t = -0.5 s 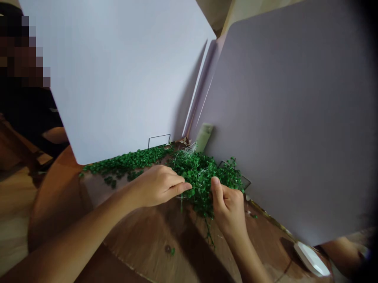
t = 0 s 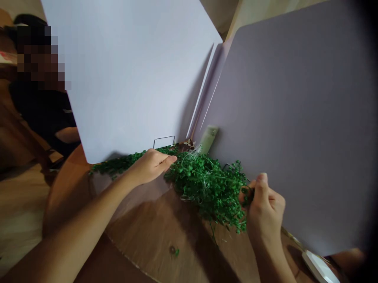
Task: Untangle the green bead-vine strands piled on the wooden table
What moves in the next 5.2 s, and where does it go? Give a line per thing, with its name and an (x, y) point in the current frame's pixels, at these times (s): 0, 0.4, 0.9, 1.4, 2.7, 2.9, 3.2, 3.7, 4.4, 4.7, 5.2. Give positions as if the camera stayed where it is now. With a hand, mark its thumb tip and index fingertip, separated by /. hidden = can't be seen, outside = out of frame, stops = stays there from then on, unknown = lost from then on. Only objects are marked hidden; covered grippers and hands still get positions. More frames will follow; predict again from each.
tangled bunch of green bead vines: (208, 186) (209, 186) (207, 187) (204, 182) (212, 178) (219, 180) (218, 182) (212, 184) (210, 182) (216, 181) (215, 182)
green bead-vine strand: (246, 197) (254, 199) (261, 215) (259, 217) (217, 197) (205, 192) (204, 203) (188, 200) (202, 209) (196, 191) (190, 197)
left hand: (177, 159)/(161, 173) (179, 165)/(162, 174) (177, 159)/(160, 170) (143, 142)/(143, 132) (206, 199)/(189, 201) (200, 190)/(189, 200) (186, 174)/(183, 188) (169, 167)/(173, 175) (162, 145)/(163, 146) (196, 177)/(180, 183) (188, 175)/(183, 182)
right hand: (255, 174)/(243, 197) (271, 176)/(258, 203) (293, 193)/(271, 222) (252, 184)/(237, 196) (236, 182)/(217, 190) (214, 204)/(196, 185) (191, 207)/(191, 217) (194, 194)/(195, 211) (205, 187)/(199, 201) (200, 194)/(194, 198) (194, 198)/(189, 207)

